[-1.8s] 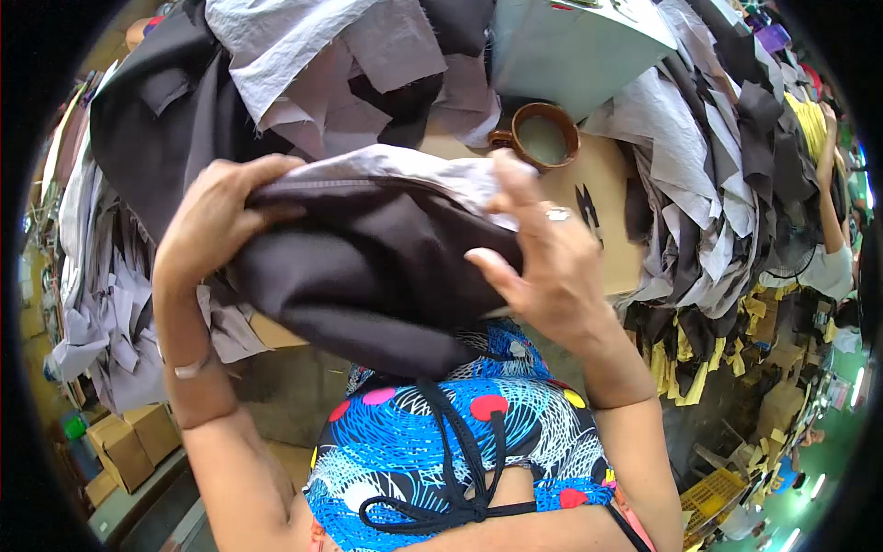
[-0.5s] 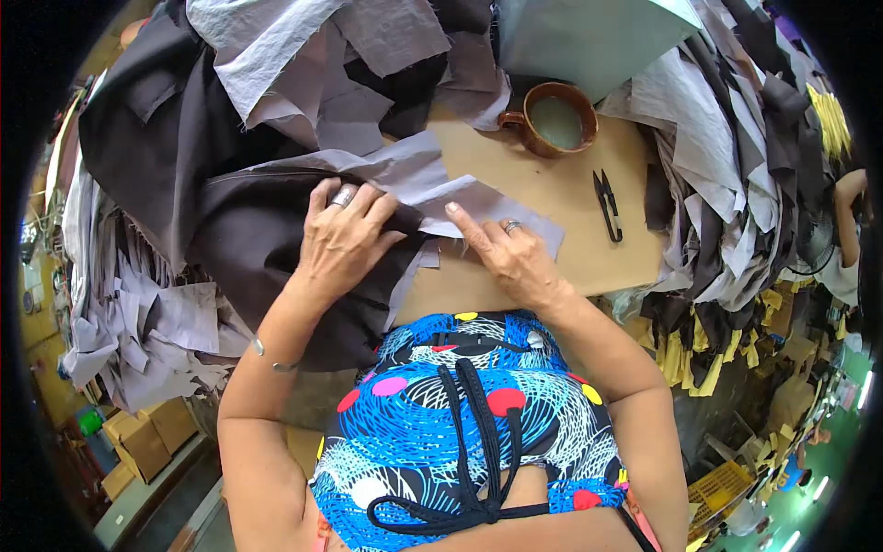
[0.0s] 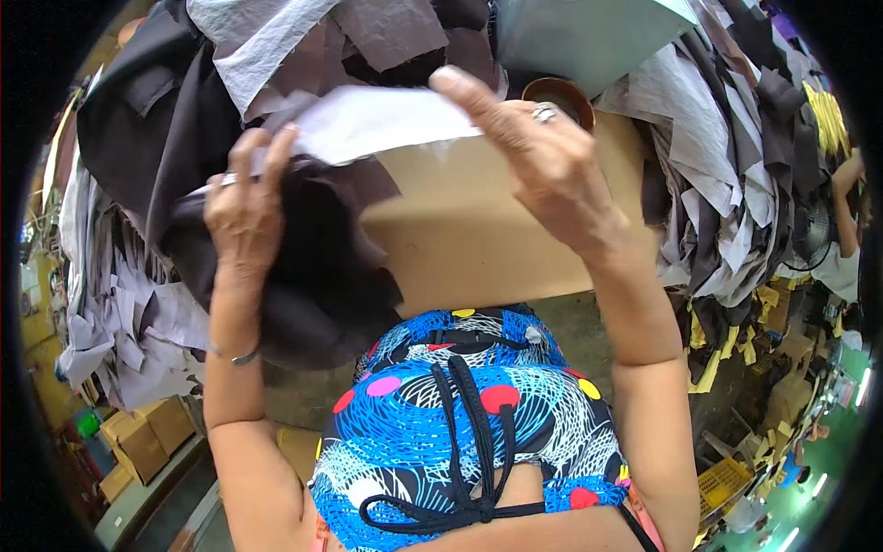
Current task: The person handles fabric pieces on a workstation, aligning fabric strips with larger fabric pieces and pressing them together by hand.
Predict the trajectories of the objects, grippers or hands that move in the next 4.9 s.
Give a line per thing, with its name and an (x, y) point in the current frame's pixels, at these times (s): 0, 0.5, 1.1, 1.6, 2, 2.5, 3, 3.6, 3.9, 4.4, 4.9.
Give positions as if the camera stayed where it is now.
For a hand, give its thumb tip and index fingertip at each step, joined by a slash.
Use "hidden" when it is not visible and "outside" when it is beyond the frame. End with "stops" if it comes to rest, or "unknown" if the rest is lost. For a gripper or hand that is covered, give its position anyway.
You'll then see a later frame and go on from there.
dark fabric piece with zipper and lavender lining: (304, 221) (302, 242) (306, 233) (309, 222) (306, 225) (309, 225) (311, 226) (309, 226) (308, 226) (304, 228) (312, 229)
brown ceramic mug: (559, 99) (559, 99) (573, 106) (577, 107) (579, 115) stops
left hand: (264, 169)/(288, 127) (381, 254)/(399, 227) (392, 251)/(411, 222) (396, 234)/(427, 208) (399, 240)/(429, 212) (396, 247)/(427, 213) (399, 246)/(427, 219) (400, 250)/(427, 221) (399, 251)/(425, 222) (398, 252)/(419, 226) (406, 250)/(424, 231)
right hand: (503, 135)/(445, 81) (525, 207)/(506, 177) (554, 131)/(602, 71) (574, 152)/(591, 111) (591, 153)/(600, 127) (575, 217)/(570, 183) (575, 206)/(574, 174) (543, 212)/(522, 187) (615, 147)/(599, 120) (574, 204)/(559, 185) (525, 225)/(526, 189)

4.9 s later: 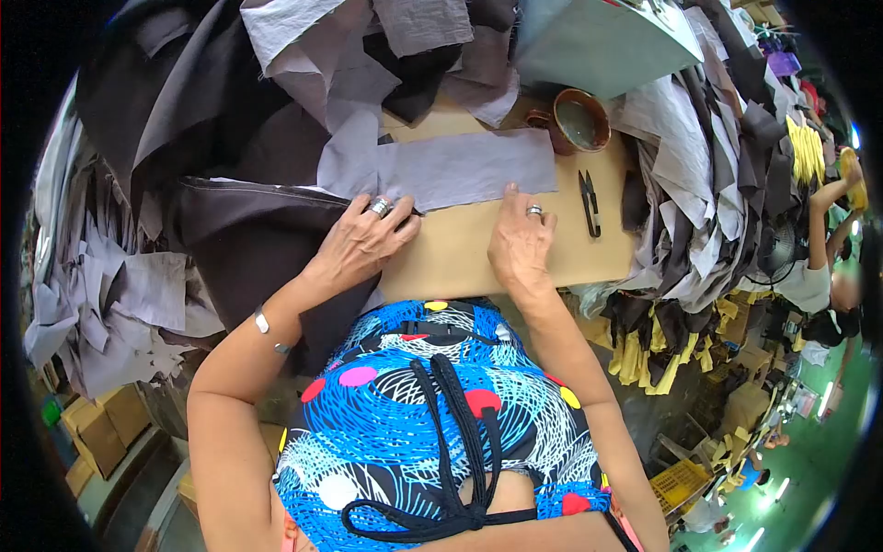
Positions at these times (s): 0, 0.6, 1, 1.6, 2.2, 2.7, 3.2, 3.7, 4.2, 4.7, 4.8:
dark fabric piece with zipper and lavender lining: (292, 207) (301, 207) (299, 209) (300, 203) (296, 203) (294, 201) (292, 202) (292, 201) (289, 196) (289, 202) (310, 188)
left hand: (388, 236)/(408, 218) (402, 240)/(421, 215) (409, 246)/(416, 224) (406, 233)/(413, 222) (396, 236)/(400, 224) (400, 235)/(397, 230) (403, 235)/(414, 231) (395, 237)/(399, 227) (338, 232)/(364, 201) (339, 264)/(324, 268) (380, 270)/(372, 269)
right hand: (506, 221)/(510, 185) (509, 224)/(498, 182) (460, 235)/(446, 196) (460, 231)/(450, 193) (442, 236)/(427, 203) (456, 238)/(435, 210) (458, 228)/(443, 199) (442, 240)/(425, 210) (527, 201)/(519, 173) (480, 150)/(465, 79) (448, 135)/(423, 57)

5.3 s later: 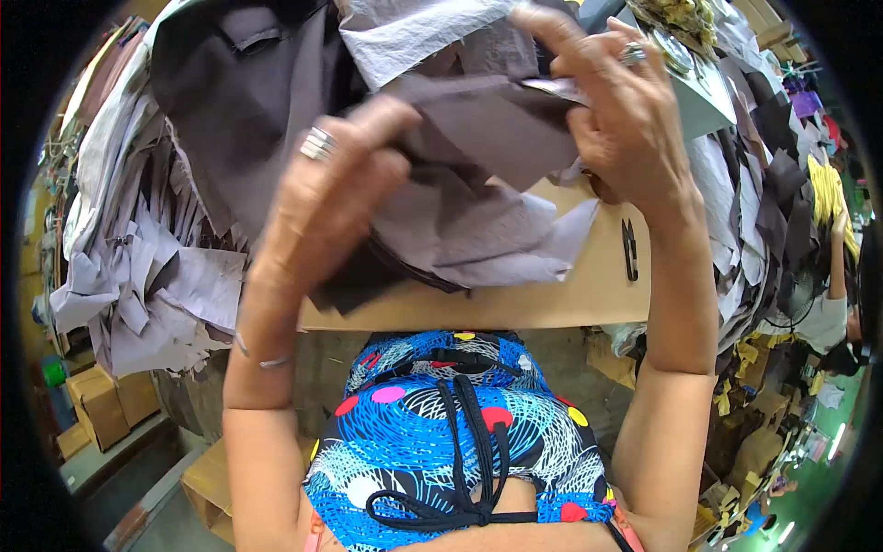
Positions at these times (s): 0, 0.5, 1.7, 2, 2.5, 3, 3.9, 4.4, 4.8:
dark fabric piece with zipper and lavender lining: (407, 179) (382, 165) (308, 199) (301, 194) (317, 206) (328, 211) (332, 220) (339, 221) (342, 221)
left hand: (382, 178)/(397, 160) (320, 198)/(329, 187) (410, 237)/(421, 227) (368, 204)/(391, 184) (428, 266)/(456, 238) (441, 264)/(462, 236) (448, 272)/(468, 243) stops
right hand: (600, 93)/(515, 13) (606, 225)/(598, 153) (591, 227)/(583, 172) (577, 193)/(560, 146) (588, 237)/(583, 198) (642, 212)/(634, 178) (581, 271)/(576, 234) (562, 264)/(568, 237) (568, 267)/(566, 231)

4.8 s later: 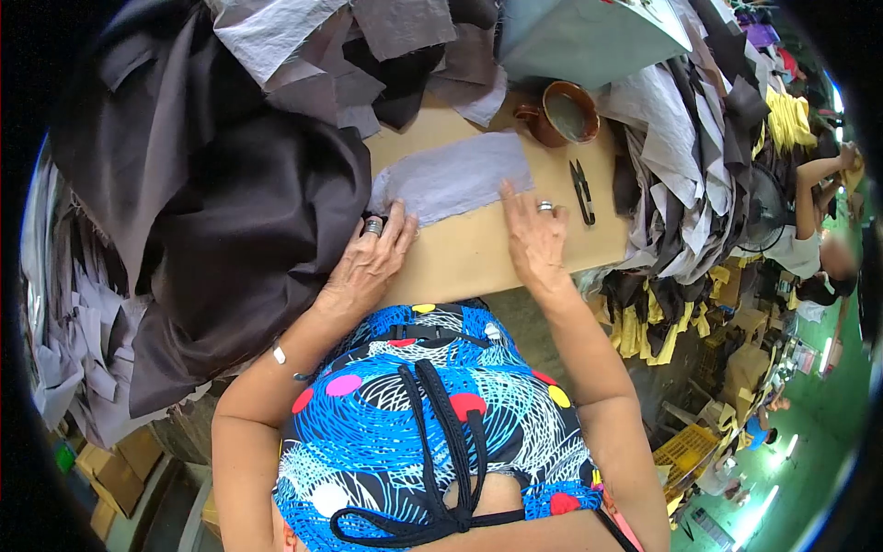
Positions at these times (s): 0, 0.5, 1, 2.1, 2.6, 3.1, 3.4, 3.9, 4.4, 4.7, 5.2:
left hand: (392, 249)/(410, 212) (390, 250)/(408, 214) (390, 250)/(408, 215) (392, 247)/(398, 224) (380, 251)/(387, 228) (376, 263)/(377, 242) (372, 265)/(374, 249) (370, 266)/(368, 260) (367, 276)/(363, 269) stops
right hand: (518, 219)/(509, 182) (499, 222)/(490, 192) (586, 158)/(570, 127) (470, 235)/(471, 200) (454, 242)/(444, 208) (439, 240)/(421, 206) (420, 251)/(395, 219) (415, 247)/(401, 217) (409, 255)/(385, 228) (414, 254)/(393, 230) (490, 222)/(474, 190)

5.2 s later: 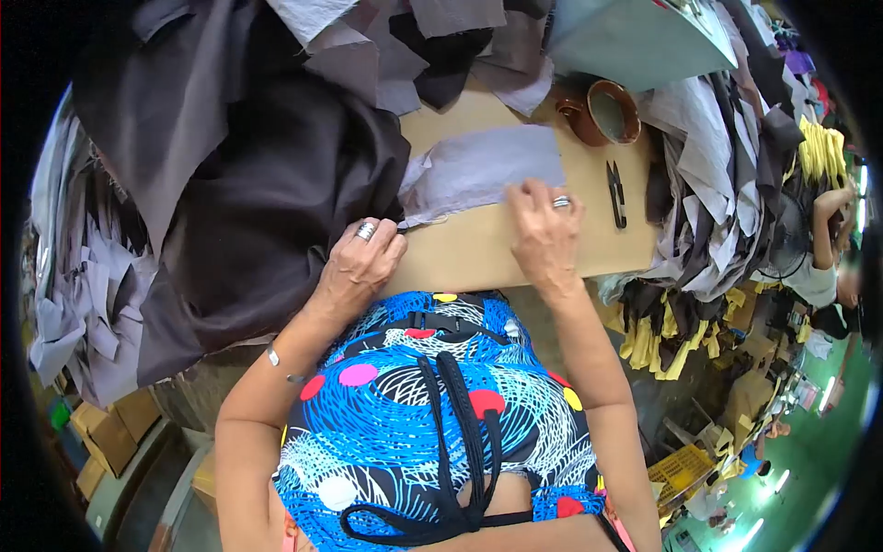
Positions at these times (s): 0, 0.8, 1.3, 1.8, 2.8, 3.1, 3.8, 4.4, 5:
dark fabric piece with zipper and lavender lining: (287, 196) (281, 193) (167, 198) hidden hidden hidden hidden hidden hidden
lavender and dark fabric piece with strip: (320, 21) (320, 21) (320, 21) (316, 84) (309, 90) (307, 94) (315, 95) (313, 99) (314, 90)
left hand: (389, 257)/(392, 246) (244, 276)/(238, 257) unknown
right hand: (522, 216)/(510, 182) (444, 178)/(420, 110) (499, 188)/(512, 124) (574, 158)/(622, 126) (477, 107)/(490, 42) (488, 184)/(484, 122) (483, 222)/(496, 157) (497, 221)/(517, 152) (521, 198)/(528, 129)

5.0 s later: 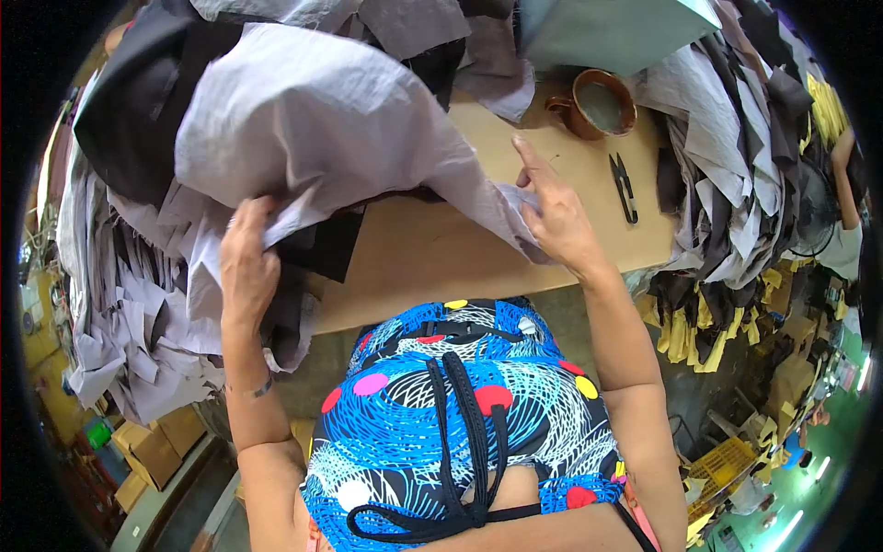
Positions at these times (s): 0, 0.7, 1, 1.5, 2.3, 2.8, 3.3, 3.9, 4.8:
lavender and dark fabric piece with strip: (310, 131) (471, 40) (381, 82) (413, 84) (462, 112) (446, 83) (449, 97) (431, 93) (414, 112)
left hand: (257, 240)/(266, 198) outside (280, 61)/(293, 49) (408, 170)/(375, 115) (484, 129)/(491, 85) (459, 71)/(472, 36) (420, 133)/(438, 115) (465, 85)/(475, 72) (419, 147)/(426, 106)
right hand: (524, 205)/(518, 136) (604, 162)/(686, 66) (523, 202)/(566, 132) (512, 230)/(548, 166) (517, 256)/(528, 233) (478, 237)/(494, 195) (479, 254)/(495, 213) (481, 254)/(485, 221) (481, 272)/(493, 217)

